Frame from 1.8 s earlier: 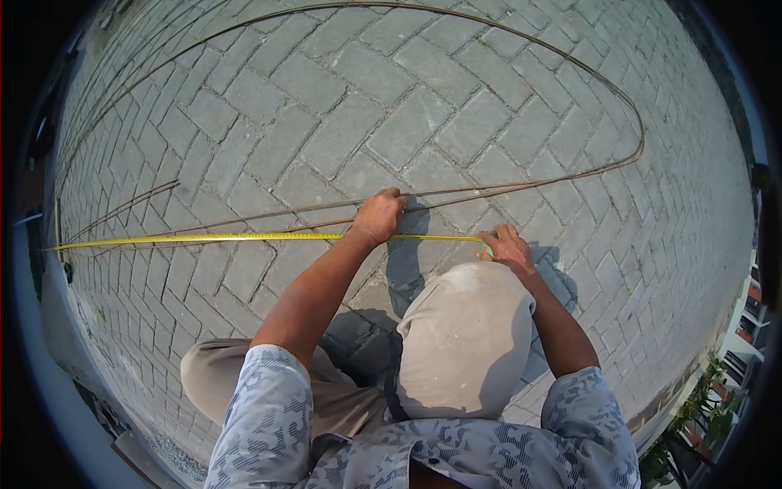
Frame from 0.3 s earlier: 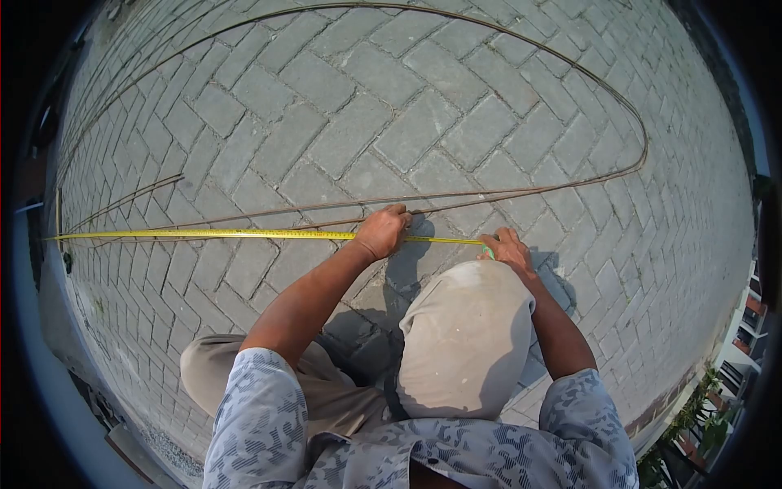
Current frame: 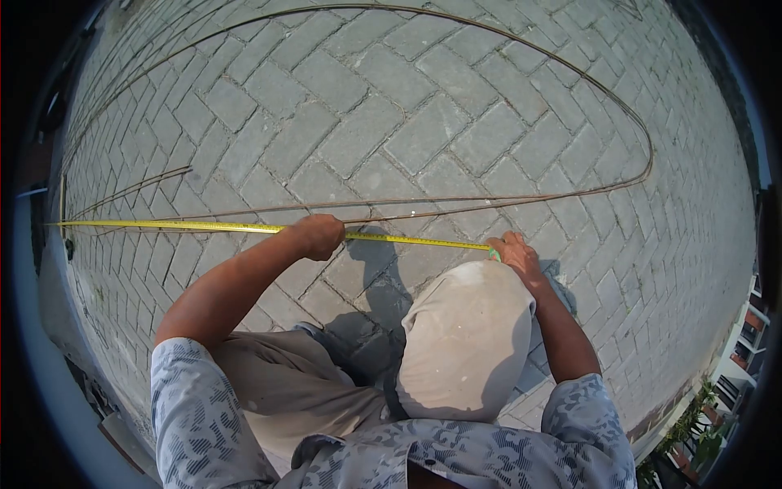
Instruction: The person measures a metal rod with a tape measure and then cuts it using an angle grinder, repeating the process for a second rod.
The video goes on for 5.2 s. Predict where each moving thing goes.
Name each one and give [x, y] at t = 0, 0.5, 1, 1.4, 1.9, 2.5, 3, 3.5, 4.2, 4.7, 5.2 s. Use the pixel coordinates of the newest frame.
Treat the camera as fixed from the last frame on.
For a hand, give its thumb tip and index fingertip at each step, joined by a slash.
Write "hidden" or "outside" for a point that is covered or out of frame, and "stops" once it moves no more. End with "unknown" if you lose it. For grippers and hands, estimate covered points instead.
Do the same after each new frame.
tape measure with green case and yellow blade: [495, 254] [492, 251] [487, 258] [489, 256] [488, 257] [489, 255] [445, 255] [424, 276] [388, 256] [386, 227] [389, 237]
long bent steel rod: [342, 204] [342, 204] [342, 204] [342, 204] [342, 204] [342, 204] [342, 204] [342, 204] [342, 204] [342, 204] [231, 242]
long bent steel rod: [360, 221] [360, 221] [360, 221] [360, 221] [360, 221] [360, 221] [360, 221] [360, 221] [360, 221] [360, 221] [255, 237]
left hand: [325, 247]/[326, 246] [327, 207]/[331, 200] [403, 192]/[411, 191] [405, 190]/[412, 189] [406, 196]/[412, 196] [366, 200]/[371, 200] [227, 257]/[238, 255] [169, 240]/[175, 233] [159, 221]/[167, 214] [199, 220]/[209, 233] [212, 223]/[216, 223]
right hand: [490, 261]/[490, 243] [488, 260]/[487, 241] [485, 270]/[483, 253] [487, 266]/[485, 247] [486, 267]/[484, 249] [484, 266]/[482, 250] [469, 261]/[467, 247] [437, 273]/[436, 257] [384, 257]/[384, 237] [367, 234]/[373, 218] [368, 243]/[373, 225]

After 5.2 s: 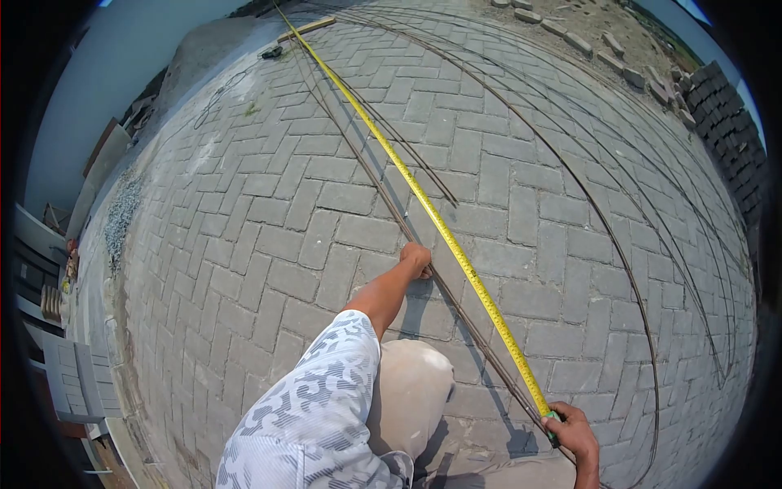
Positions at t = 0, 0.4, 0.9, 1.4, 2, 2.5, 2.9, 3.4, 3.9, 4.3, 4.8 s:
tape measure with green case and yellow blade: [552, 428] [550, 418] [548, 415] [553, 425] [570, 432] outside hidden hidden hidden hidden outside
long bent steel rod: [462, 314] [456, 311] [455, 311] [404, 194] stops
long bent steel rod: [464, 324] [456, 319] [458, 323] [353, 138] stops
left hand: [427, 257]/[429, 261] [423, 264]/[425, 268] [424, 264]/[425, 270] [428, 239]/[429, 255] [440, 212]/[450, 219] [406, 141]/[416, 152] [330, 60]/[346, 71] [178, 2]/[192, 9] [182, 20]/[194, 31] [175, 15]/[184, 22] outside
right hand: [544, 422]/[546, 413] [542, 414]/[545, 406] [539, 412]/[543, 403] [543, 424]/[550, 415] [562, 426]/[567, 419] outside/[624, 475] unknown

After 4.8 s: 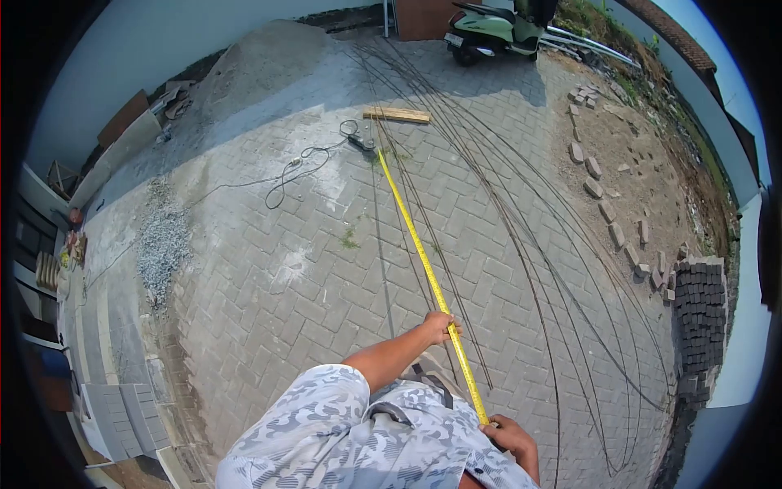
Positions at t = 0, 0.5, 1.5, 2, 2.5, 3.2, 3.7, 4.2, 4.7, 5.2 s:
tape measure with green case and yellow blade: [491, 433] [489, 322] [372, 103] [332, 87] [329, 119] [331, 134] stops
teal angle grinder: [362, 147] [362, 147] [362, 147] [362, 147] [362, 147] [362, 144] [357, 147] [342, 87] [337, 48] [350, 107]
left hand: [454, 317]/[455, 320] [438, 219]/[441, 224] [309, 98]/[310, 109] [283, 120]/[281, 127] [288, 131]/[281, 136] [295, 131]/[286, 134] [291, 130]/[285, 132] [317, 74]/[321, 74] [313, 42]/[324, 52] [330, 91]/[331, 109]
right hand: [480, 431]/[487, 429] [466, 297]/[481, 303] [360, 87]/[371, 93] [325, 77]/[330, 82] [325, 115]/[330, 115] [349, 136]/[355, 130] [350, 138]/[354, 132] [329, 78]/[329, 78] [325, 44]/[333, 55] [337, 89]/[336, 97]

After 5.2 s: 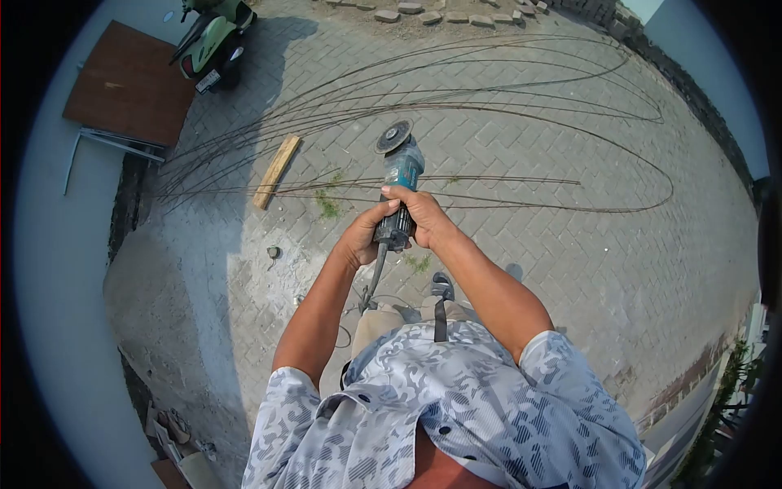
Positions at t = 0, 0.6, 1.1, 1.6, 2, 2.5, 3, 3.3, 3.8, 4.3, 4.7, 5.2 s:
teal angle grinder: [400, 186] [602, 254] [638, 341] [653, 370] [656, 365] [673, 320] [689, 315] [706, 319] [727, 303] [730, 267] [719, 250] [699, 229]
left hand: [393, 200]/[408, 211] [354, 323]/[351, 319] [385, 388]/[382, 386] [531, 305]/[520, 298] [513, 299]/[507, 301] [583, 170]/[573, 170] [558, 210]/[551, 212] [603, 194]/[596, 195] [644, 227]/[637, 227] [650, 241]/[644, 243] [688, 244]/[681, 241] [698, 257]/[694, 259]
right hand: [387, 188]/[388, 197] [585, 278]/[597, 273] [631, 346]/[638, 349] [650, 368]/[654, 372] [653, 359]/[656, 363] [671, 312]/[671, 319] [685, 312]/[690, 317] [704, 316]/[708, 320] [727, 304]/[732, 302] [734, 271]/[738, 264] [721, 252]/[723, 250] [702, 232]/[702, 230]

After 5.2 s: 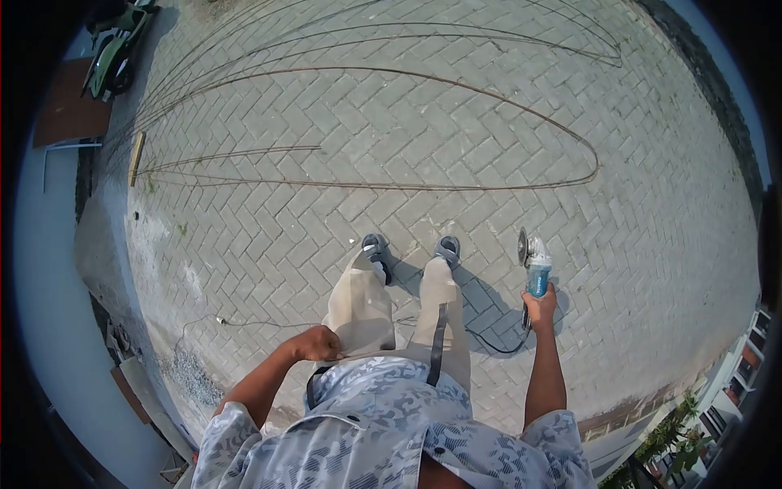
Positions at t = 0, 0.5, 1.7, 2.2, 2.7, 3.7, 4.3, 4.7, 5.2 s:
teal angle grinder: [538, 276] [495, 205] [467, 199] [463, 204] [463, 204] [461, 201] stops
long bent steel rod: [379, 185] [379, 185] [409, 186] [409, 187] [409, 186] [408, 181] stops
long bent steel rod: [379, 188] [379, 188] [409, 189] [409, 190] [409, 189] [397, 192] stops
left hand: [340, 354]/[333, 352] [446, 240]/[445, 235] [427, 190]/[422, 181] [422, 186]/[417, 185] stops
right hand: [524, 292]/[535, 287] [483, 214]/[491, 215] [460, 209]/[467, 208] [458, 217]/[463, 214] [456, 217]/[462, 214] [455, 214]/[461, 210] stops

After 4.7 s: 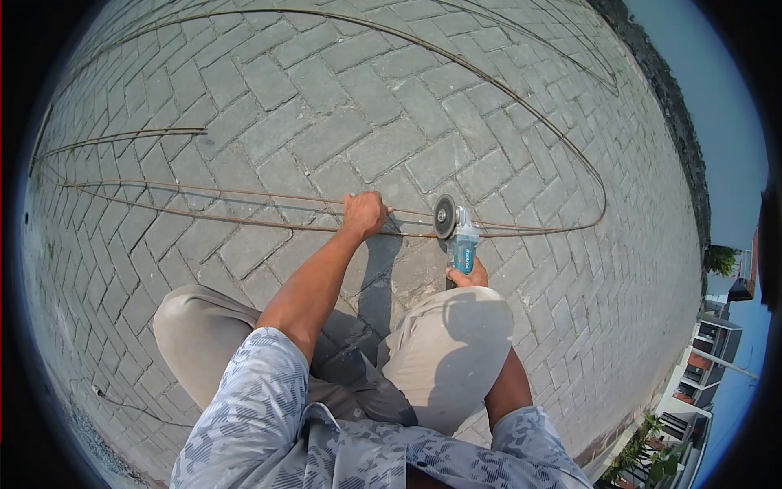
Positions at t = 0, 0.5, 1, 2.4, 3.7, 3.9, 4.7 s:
teal angle grinder: [463, 247] [469, 248] [507, 262] [584, 331] [475, 270] [475, 273] [489, 253]
long bent steel rod: [359, 205] [363, 206] [367, 200] [376, 203] stops
long bent steel rod: [334, 230] [334, 230] [334, 230] [334, 230] [334, 230] [334, 230] [409, 209]
left hand: [389, 207]/[376, 209] [397, 211]/[383, 213] [386, 204]/[383, 196] [402, 200]/[398, 199] [400, 206]/[399, 204] stops
right hand: [451, 271]/[459, 262] [455, 273]/[462, 268] [492, 283]/[497, 280] [562, 345]/[566, 337] [460, 292]/[472, 285] [460, 293]/[473, 287] [481, 275]/[487, 273]

